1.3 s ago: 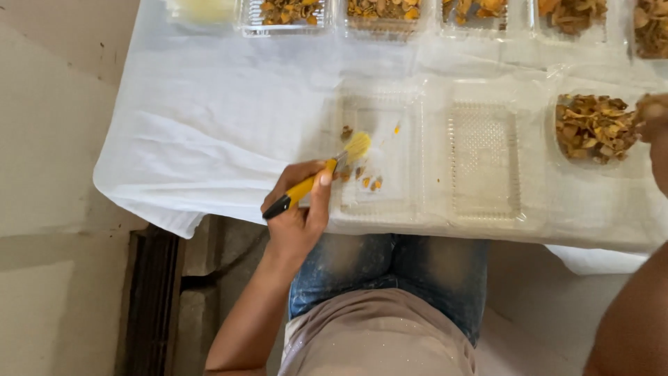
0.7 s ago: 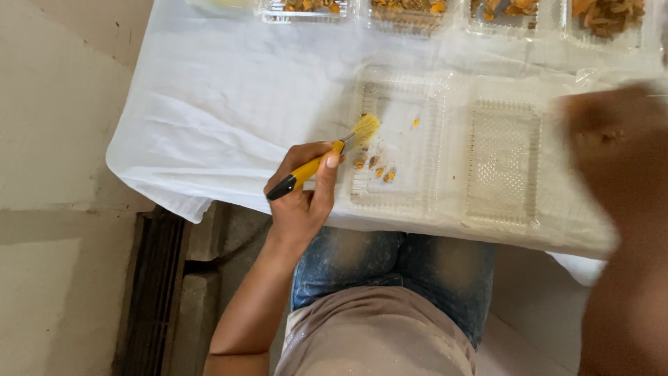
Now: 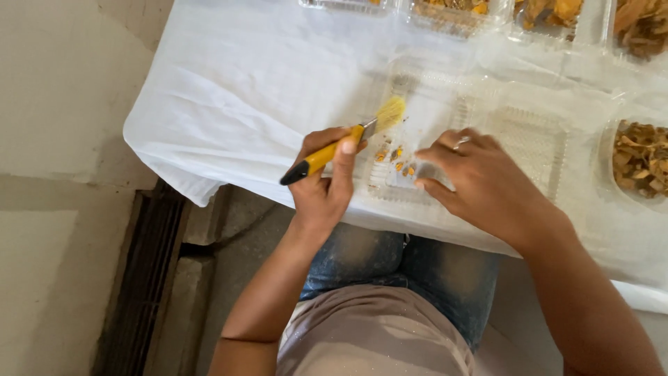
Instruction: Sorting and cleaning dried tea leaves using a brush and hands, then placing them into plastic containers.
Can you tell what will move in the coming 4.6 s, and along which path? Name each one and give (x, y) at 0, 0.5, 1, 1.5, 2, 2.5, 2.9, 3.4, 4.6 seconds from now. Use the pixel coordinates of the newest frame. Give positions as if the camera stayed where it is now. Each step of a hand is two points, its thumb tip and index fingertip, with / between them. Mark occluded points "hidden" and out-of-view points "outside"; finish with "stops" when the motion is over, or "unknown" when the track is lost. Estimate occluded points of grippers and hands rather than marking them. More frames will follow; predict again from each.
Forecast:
yellow paintbrush with black tip: (342, 143) (315, 131) (312, 131) (308, 133) (308, 132) (309, 133) (309, 133) (345, 162) (316, 108)
pinch of dried leaf bits: (398, 162) (387, 149) (376, 138) (373, 136) (383, 146) (371, 146) (380, 143) (435, 117) hidden
left hand: (350, 147)/(350, 132) (299, 131)/(318, 124) (297, 131)/(315, 124) (291, 133)/(309, 127) (290, 132)/(309, 125) (294, 132)/(310, 126) (294, 133)/(310, 126) (346, 152)/(346, 152) (334, 91)/(341, 110)
right hand: (420, 180)/(417, 154) (386, 164)/(386, 131) (371, 144)/(377, 132) (372, 146)/(385, 123) (397, 166)/(388, 132) (373, 149)/(382, 144) (387, 141)/(389, 143) (439, 118)/(432, 117) unknown

